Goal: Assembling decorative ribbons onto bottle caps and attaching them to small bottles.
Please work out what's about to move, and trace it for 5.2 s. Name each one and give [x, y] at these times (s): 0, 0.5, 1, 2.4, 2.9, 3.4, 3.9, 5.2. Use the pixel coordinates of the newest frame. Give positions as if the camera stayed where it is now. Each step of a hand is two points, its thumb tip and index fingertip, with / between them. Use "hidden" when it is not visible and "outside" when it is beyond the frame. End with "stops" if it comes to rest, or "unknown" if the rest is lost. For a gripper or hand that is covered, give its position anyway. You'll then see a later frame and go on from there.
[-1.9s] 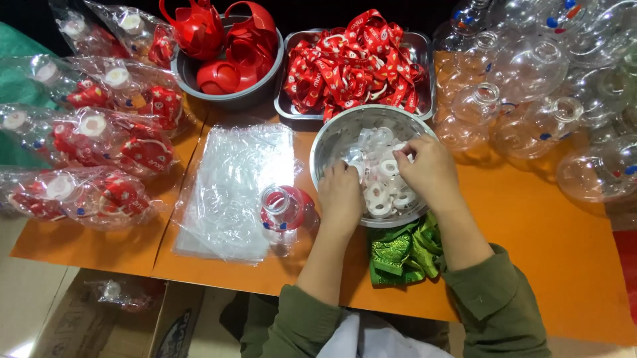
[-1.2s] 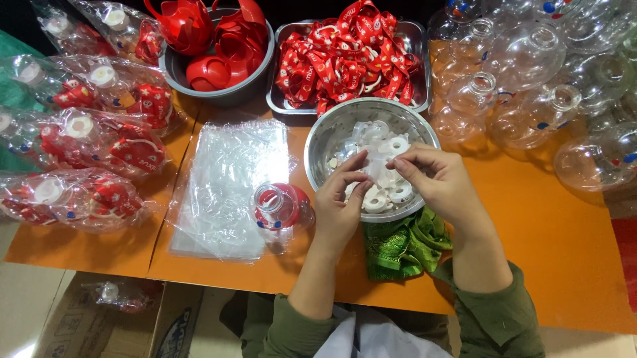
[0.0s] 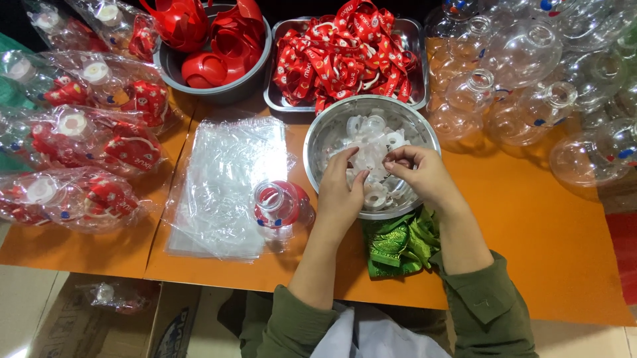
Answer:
left hand: [365, 171]/[356, 146] [369, 171]/[358, 146] [364, 172]/[356, 163] [375, 192]/[360, 163] [360, 185]/[354, 164] [351, 176]/[347, 160] [415, 211]/[409, 184] [362, 185]/[362, 173]
right hand: [383, 168]/[380, 160] [397, 147]/[396, 153] [404, 145]/[399, 154] [395, 174]/[396, 164] [380, 200]/[377, 197] [403, 164]/[399, 166] [418, 156]/[416, 156] [406, 161]/[405, 162]

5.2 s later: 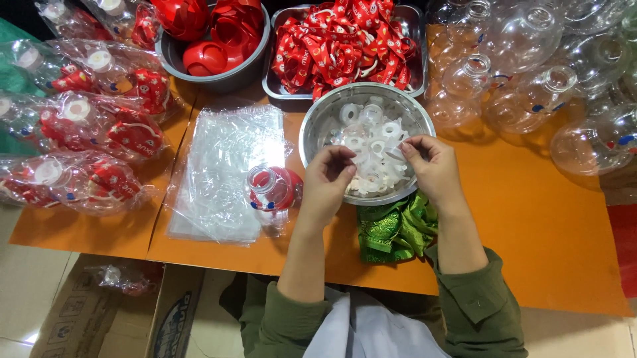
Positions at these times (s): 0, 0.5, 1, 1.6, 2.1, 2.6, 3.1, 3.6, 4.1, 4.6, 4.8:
translucent white bottle cap: hidden [340, 179] [344, 187] [355, 183] [383, 196] [382, 196] [380, 199] [377, 202] [370, 192] [369, 194] [369, 200]
green satin cloth: [396, 230] [396, 230] [383, 240] [381, 254] [366, 258] [379, 254] [368, 263] [367, 261] [363, 246] [370, 233] [375, 235]
left hand: [355, 168]/[354, 155] [336, 179]/[338, 161] [327, 174]/[345, 161] [331, 174]/[340, 178] [393, 214]/[373, 173] [386, 211]/[374, 169] [388, 218]/[376, 172] [384, 217]/[381, 181] [364, 200]/[370, 177] [363, 192]/[369, 181] [372, 205]/[352, 168]
right hand: [400, 145]/[400, 145] [384, 159]/[388, 146] [405, 208]/[415, 198] [419, 204]/[415, 207] [401, 217]/[399, 204] [394, 215]/[392, 202] [396, 205]/[388, 198] [396, 199]/[391, 211] [372, 203]/[371, 213] [369, 209]/[364, 214] [370, 211]/[362, 215]

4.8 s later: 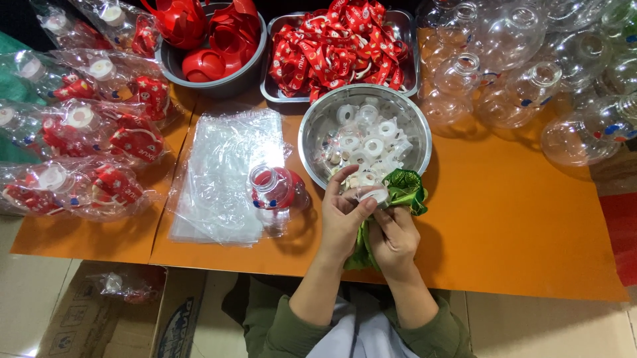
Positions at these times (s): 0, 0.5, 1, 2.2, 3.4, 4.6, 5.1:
translucent white bottle cap: [372, 196] [385, 205] [382, 196] [370, 188] [364, 191] stops
green satin cloth: [388, 212] [391, 239] [389, 228] [393, 226] [415, 205] [408, 216] [417, 205]
left hand: [375, 201]/[355, 166] [395, 226]/[385, 181] [382, 204]/[378, 172] [375, 199]/[363, 164] [375, 203]/[359, 169] [369, 199]/[354, 168] [363, 197]/[353, 167]
right hand: [374, 207]/[366, 210] [405, 205]/[393, 207] [393, 208]/[393, 202] [415, 221]/[409, 207] [413, 216]/[416, 213] [398, 223]/[424, 187] [411, 203]/[414, 168]

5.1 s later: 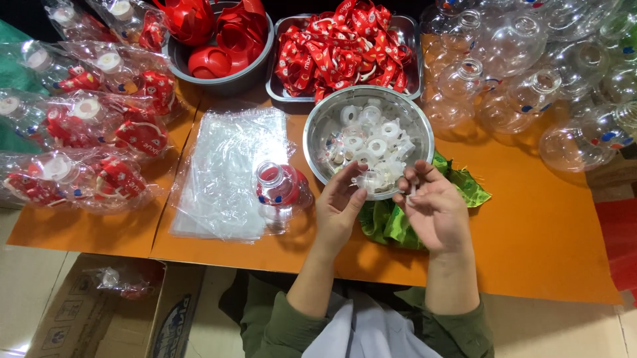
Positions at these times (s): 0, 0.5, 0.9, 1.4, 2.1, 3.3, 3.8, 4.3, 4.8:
translucent white bottle cap: [365, 182] [361, 181] [369, 187] [371, 187] [371, 189] [373, 188] stops
small white plastic plug: [412, 190] [408, 184] [413, 183] [417, 180] [413, 181] [387, 186] hidden hidden hidden
left hand: [367, 191]/[357, 162] [341, 175]/[359, 167] [349, 178]/[369, 173] [350, 178]/[368, 174] [351, 179]/[369, 175] [352, 174]/[371, 182] [351, 177]/[369, 188] [382, 194]/[375, 183] [373, 192]/[372, 180]
right hand: [413, 199]/[417, 164] [403, 193]/[408, 165] [424, 170]/[409, 169] [412, 195]/[412, 161] [420, 181]/[410, 167] [387, 186]/[395, 182] [379, 184]/[380, 188] [386, 181]/[387, 185] [383, 186]/[384, 188]

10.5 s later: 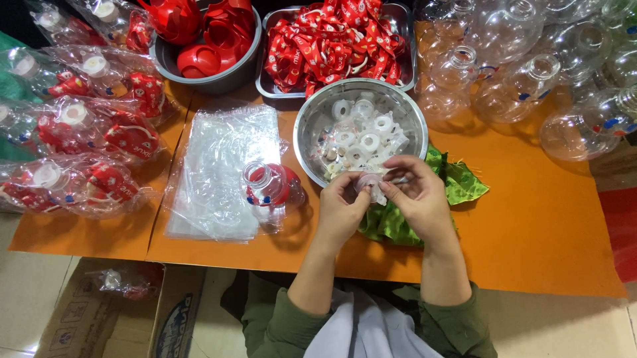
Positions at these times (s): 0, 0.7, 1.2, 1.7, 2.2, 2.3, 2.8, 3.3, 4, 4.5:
right hand: [381, 182]/[386, 164] [375, 191]/[371, 186] [393, 184]/[393, 163] [376, 192]/[384, 176] [374, 189]/[388, 182] [375, 187]/[388, 181] [376, 181]/[381, 177] [373, 178]/[381, 176] [370, 182]/[375, 183] [374, 182]/[378, 182]

